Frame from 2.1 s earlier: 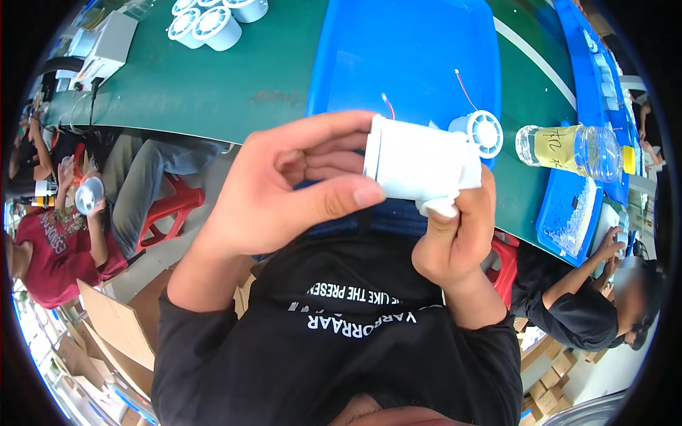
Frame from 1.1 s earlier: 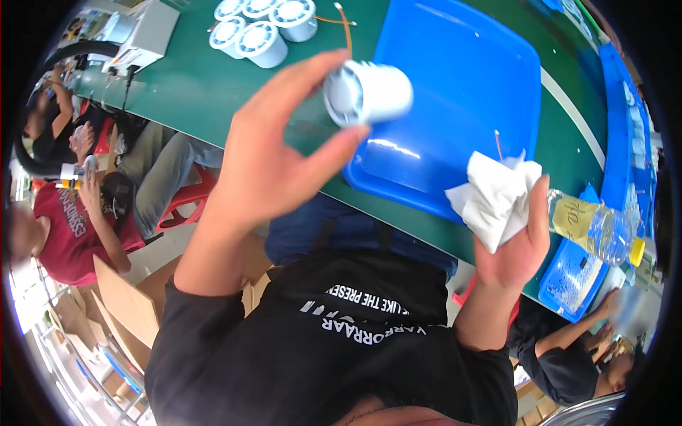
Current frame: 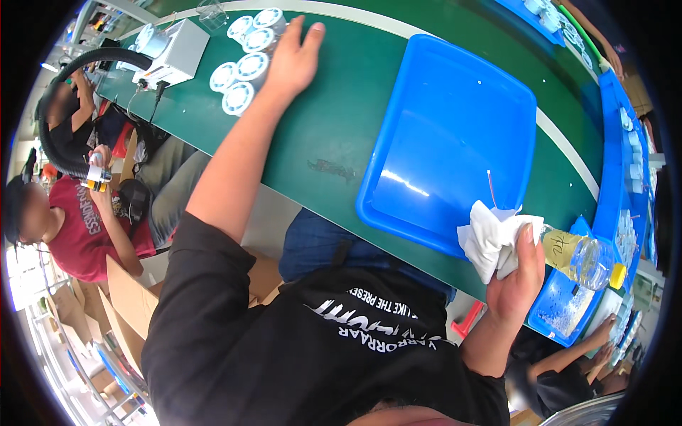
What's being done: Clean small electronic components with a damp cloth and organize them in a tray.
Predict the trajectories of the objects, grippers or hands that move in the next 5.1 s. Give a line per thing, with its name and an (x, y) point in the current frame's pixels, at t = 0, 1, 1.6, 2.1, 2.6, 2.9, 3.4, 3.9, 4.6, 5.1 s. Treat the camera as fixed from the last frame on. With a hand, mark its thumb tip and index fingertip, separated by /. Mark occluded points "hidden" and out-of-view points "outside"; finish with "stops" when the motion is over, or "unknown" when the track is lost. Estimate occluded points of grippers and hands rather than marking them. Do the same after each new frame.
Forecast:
white cleaning cloth: (494, 239) outside (449, 337) (447, 289) (508, 216) (412, 196) (448, 183) (438, 174) (504, 200) (467, 251)
pale blue cylindrical component: (254, 69) (232, 69) stops
pale blue cylindrical component: hidden (462, 217) (440, 307) (416, 268) (427, 219) (379, 222) (428, 232) (424, 225) (443, 244) (431, 230)
pale blue cylindrical component: (239, 98) (223, 100) stops
pale blue cylindrical component: (224, 78) (202, 80) stops
pale blue cylindrical component: (261, 43) (239, 45) stops
pale blue cylindrical component: (242, 29) (221, 34) stops
left hand: (321, 26)/(299, 19) (451, 234)/(477, 220) (409, 313)/(444, 288) (405, 299)/(421, 213) (410, 253)/(414, 177) (388, 252)/(384, 175) (399, 254)/(405, 180) (395, 226)/(415, 174) (423, 273)/(422, 195) (404, 242)/(428, 187)
right hand: (531, 228)/(510, 213) (564, 388)/(545, 378) (470, 312)/(447, 297) (487, 260)/(457, 244) (551, 219)/(519, 181) (392, 248)/(410, 206) (450, 192)/(422, 198) (427, 195)/(422, 193) (536, 180)/(491, 186) (460, 261)/(452, 234)

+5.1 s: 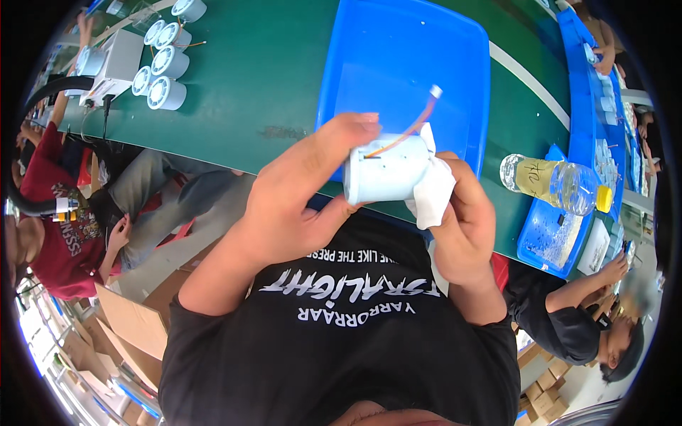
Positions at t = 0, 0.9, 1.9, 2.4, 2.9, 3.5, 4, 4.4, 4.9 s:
white cleaning cloth: (433, 186) (465, 201) (442, 166) (464, 166) (408, 165) (460, 82) outside outside (408, 13)
pale blue cylindrical component: (388, 168) (423, 174) (398, 164) (351, 155) (267, 146) (207, 52) stops
empty blue plastic tray: (407, 85) (407, 85) (407, 85) (407, 85) (407, 85) (407, 85) (366, 72) outside outside
pale blue cylindrical component: hidden hidden hidden hidden hidden hidden outside outside (511, 12)
left hand: (365, 188)/(375, 125) (388, 218)/(374, 111) (363, 205)/(372, 126) (334, 202)/(314, 119) (269, 186)/(232, 122) (246, 76)/(234, 34) (231, 135)/(256, 125) (101, 73)/(110, 66) outside
right hand: (427, 197)/(414, 171) (456, 202)/(449, 174) (443, 150)/(414, 145) (531, 154)/(463, 122) (445, 187)/(428, 149) (480, 61)/(463, 49) outside outside (426, 27)/(429, 12)

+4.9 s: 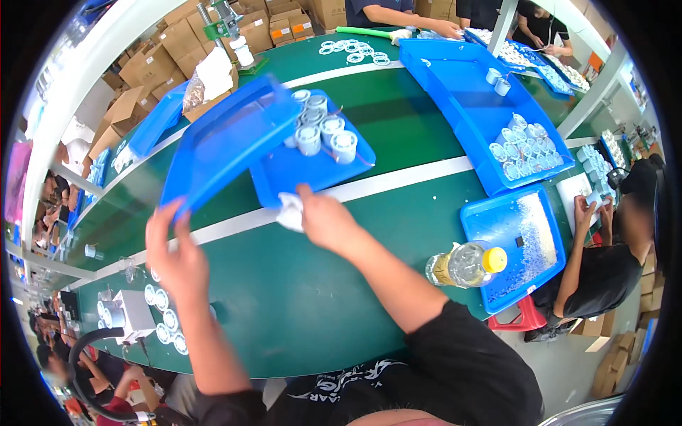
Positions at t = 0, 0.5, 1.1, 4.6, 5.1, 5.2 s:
white cleaning cloth: (290, 211) (340, 353) (353, 423) (395, 373) (390, 376) (386, 379)
empty blue plastic tray: (229, 138) (296, 86) stops
blue tray of components: (311, 149) (317, 265) (324, 307) stops
pale blue cylindrical component: (344, 146) (376, 271) (385, 347) stops
pale blue cylindrical component: (308, 140) (332, 267) (337, 341) stops
left hand: (180, 215)/(178, 202) (354, 275)/(350, 259) (339, 389)/(335, 378) unknown
right hand: (308, 212)/(302, 195) (361, 350)/(342, 328) (372, 422)/(359, 411) (402, 384)/(390, 372) (397, 386)/(388, 376) (396, 387)/(387, 377)

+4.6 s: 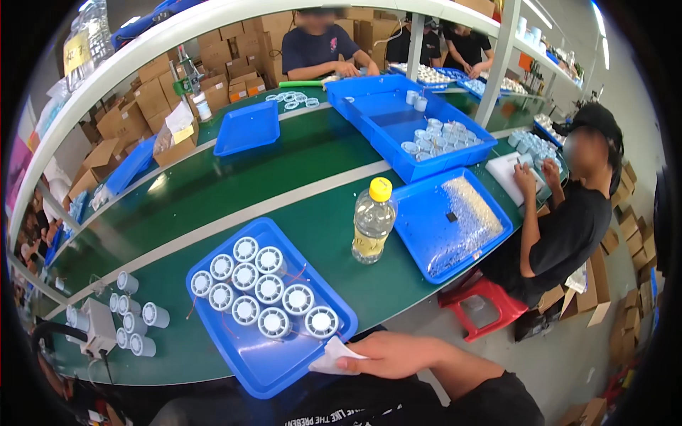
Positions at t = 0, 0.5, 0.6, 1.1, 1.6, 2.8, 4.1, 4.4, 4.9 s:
white cleaning cloth: (335, 358) (330, 362) (327, 366) (346, 379) (392, 331) (265, 327) (268, 340) (254, 338) (292, 354)
pale blue cylindrical component: (321, 323) (321, 323) (321, 323) (321, 323) (310, 338) (262, 361) (252, 358) (264, 367) (248, 363)
right hand: (340, 365)/(333, 362) (336, 369)/(332, 367) (337, 371)/(331, 369) (352, 371)/(350, 383) (418, 295)/(391, 295) (263, 331)/(263, 344) (273, 370)/(264, 343) (268, 334)/(273, 343) (299, 325)/(276, 341)

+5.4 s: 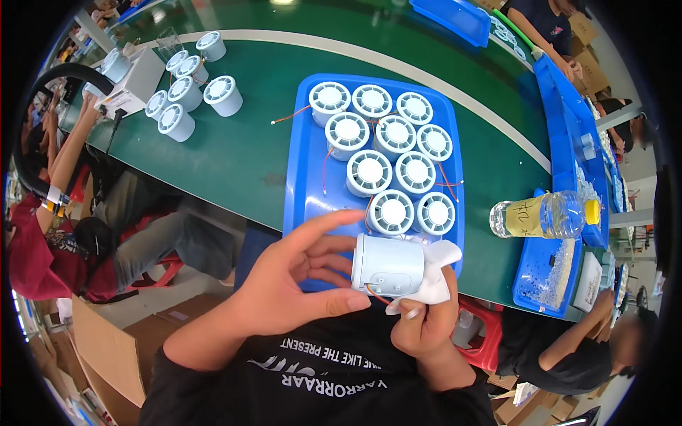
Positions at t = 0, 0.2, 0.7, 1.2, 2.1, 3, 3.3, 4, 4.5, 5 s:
white cleaning cloth: (434, 275) (438, 276) (436, 280) (442, 270) (460, 259) (447, 309) (413, 305) (424, 247) (356, 253) (400, 236)
pale blue cylindrical component: (388, 266) (392, 269) (391, 270) (398, 261) (387, 266) (225, 129) stops
pale blue cylindrical component: (390, 213) (390, 213) (390, 213) (390, 213) (390, 213) (390, 213) (393, 212) (361, 271) (342, 276) (372, 284)
left hand: (362, 304)/(360, 213) (365, 310)/(376, 230) (363, 310)/(375, 231) (370, 294)/(376, 219) (354, 290)/(362, 223) (281, 142)/(273, 96) (387, 238)/(408, 194) (330, 305)/(340, 224) (355, 304)/(346, 229) (362, 314)/(366, 245)
right hand: (402, 293)/(409, 254) (418, 292)/(416, 249) (398, 298)/(411, 263) (406, 288)/(415, 255) (498, 274)/(459, 228) (493, 288)/(461, 285) (465, 286)/(428, 279) (474, 237)/(430, 221) (361, 303)/(368, 254) (410, 248)/(378, 249)

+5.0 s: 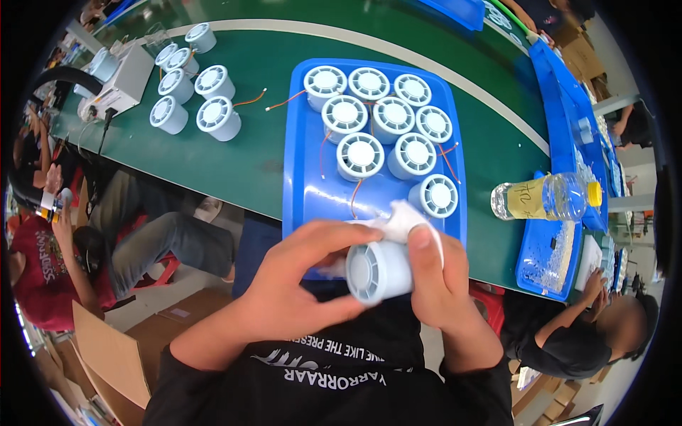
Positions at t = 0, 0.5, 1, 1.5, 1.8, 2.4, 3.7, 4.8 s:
white cleaning cloth: (405, 222) (392, 218) (366, 244) (429, 234) (408, 266) (397, 268) (431, 246) (389, 222)
pale blue cylindrical component: (378, 272) (380, 267) (353, 267) (379, 264) (372, 255) (376, 246) (395, 241) (357, 249)
left hand: (368, 302)/(371, 232) (377, 301)/(378, 230) (364, 289)/(351, 216) (343, 289)/(365, 262) (347, 284)/(353, 244) (352, 277)/(363, 214) (366, 283)/(369, 202) (332, 285)/(330, 200)
right hand: (416, 234)/(382, 235) (398, 247)/(383, 232) (363, 287)/(371, 236) (444, 241)/(416, 220) (425, 263)/(390, 256) (411, 232)/(387, 238) (416, 263)/(409, 252) (392, 261)/(388, 215)

